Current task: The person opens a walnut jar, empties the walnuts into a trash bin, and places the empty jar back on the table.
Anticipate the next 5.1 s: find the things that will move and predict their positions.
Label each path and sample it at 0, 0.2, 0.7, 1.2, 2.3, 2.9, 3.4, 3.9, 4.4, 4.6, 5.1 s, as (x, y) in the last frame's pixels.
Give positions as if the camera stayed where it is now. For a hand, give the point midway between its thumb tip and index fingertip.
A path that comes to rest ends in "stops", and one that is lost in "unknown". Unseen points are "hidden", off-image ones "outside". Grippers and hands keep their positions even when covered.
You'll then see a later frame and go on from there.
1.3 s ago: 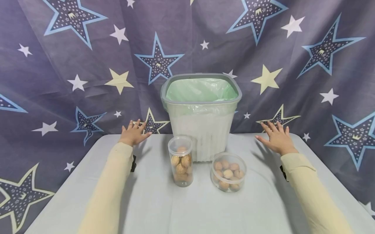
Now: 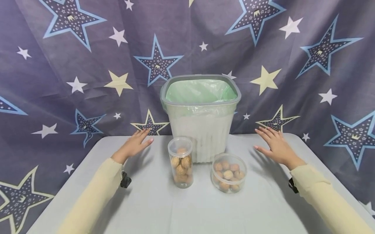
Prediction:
tall clear plastic jar of walnuts: (182, 166) (182, 166) (182, 166) (182, 166) (182, 167) (182, 167) (182, 167) (183, 164) (189, 162) (193, 162) (194, 161)
clear round jar lid: (180, 146) (180, 146) (180, 146) (180, 146) (180, 146) (180, 146) (180, 146) (186, 143) (200, 139) (205, 140) (211, 140)
left hand: (148, 133) (150, 136) (157, 144) (163, 153) (175, 165) (179, 171) (181, 171) (181, 167) (184, 166) (188, 167) (189, 164)
right hand: (251, 138) (247, 141) (241, 146) (229, 151) (192, 153) (180, 145) (175, 145) (181, 141) (194, 138) (199, 138) (208, 138)

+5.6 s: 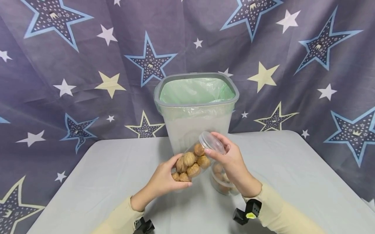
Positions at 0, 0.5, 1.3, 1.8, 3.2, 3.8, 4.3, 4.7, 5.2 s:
tall clear plastic jar of walnuts: (192, 164) (193, 164) (194, 176) (192, 165) (192, 168) (191, 174) (192, 177) (192, 173) (193, 171)
clear round jar lid: (212, 143) (213, 144) (215, 150) (213, 143) (216, 152) (217, 158) (219, 160) (218, 154) (218, 154)
left hand: (186, 169) (186, 170) (185, 182) (185, 171) (185, 173) (184, 178) (183, 182) (184, 178) (186, 175)
right hand: (205, 142) (204, 143) (209, 148) (212, 141) (212, 151) (213, 154) (215, 157) (218, 153) (217, 149)

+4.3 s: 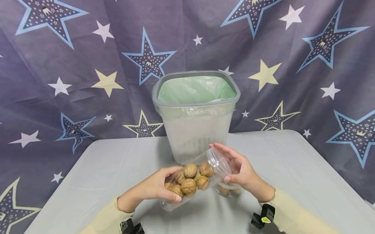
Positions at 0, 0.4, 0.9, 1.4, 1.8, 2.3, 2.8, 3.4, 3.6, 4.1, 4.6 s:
clear round jar lid: (220, 162) (219, 156) (218, 156) (217, 157) (217, 158) (218, 160) (221, 161) (214, 155) (214, 156) (217, 160) (218, 161)
left hand: (182, 185) (183, 180) (185, 177) (185, 178) (185, 180) (184, 183) (184, 185) (181, 179) (181, 179) (184, 181) (185, 182)
right hand: (215, 159) (219, 155) (217, 151) (215, 152) (214, 154) (215, 155) (216, 156) (218, 153) (219, 155) (218, 159) (219, 159)

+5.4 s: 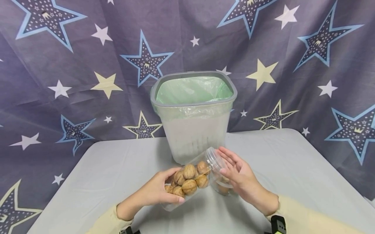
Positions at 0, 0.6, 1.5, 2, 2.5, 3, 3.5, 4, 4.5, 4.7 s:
right hand: (216, 157) (215, 158) (214, 153) (211, 158) (211, 160) stops

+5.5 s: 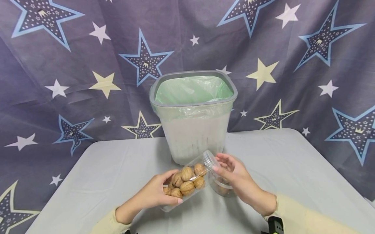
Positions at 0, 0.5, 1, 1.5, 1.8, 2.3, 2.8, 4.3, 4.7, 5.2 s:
clear round jar lid: (212, 163) (213, 163) (212, 163) (211, 162) (211, 162) (212, 164) (214, 164) (213, 160) (214, 160) (220, 156)
right hand: (210, 160) (210, 162) (210, 162) (209, 160) (209, 160) (211, 161) (213, 161) (212, 160) (212, 160) (219, 156)

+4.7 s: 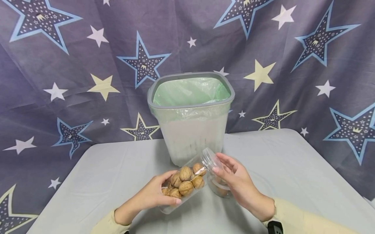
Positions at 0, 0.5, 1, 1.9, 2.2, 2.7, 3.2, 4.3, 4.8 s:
tall clear plastic jar of walnuts: (186, 181) (184, 180) (182, 178) (177, 172) (176, 171) (176, 170) (175, 167) (170, 149) (167, 135)
clear round jar lid: (212, 161) (218, 157) (222, 160) (215, 174) (210, 186) (195, 203) (193, 207) stops
left hand: (178, 185) (176, 184) (175, 182) (169, 177) (168, 176) (168, 174) (167, 171) (161, 155) (158, 143)
right hand: (210, 161) (217, 157) (220, 159) (211, 172) (202, 183) (192, 201) (191, 203) (189, 207) (191, 204)

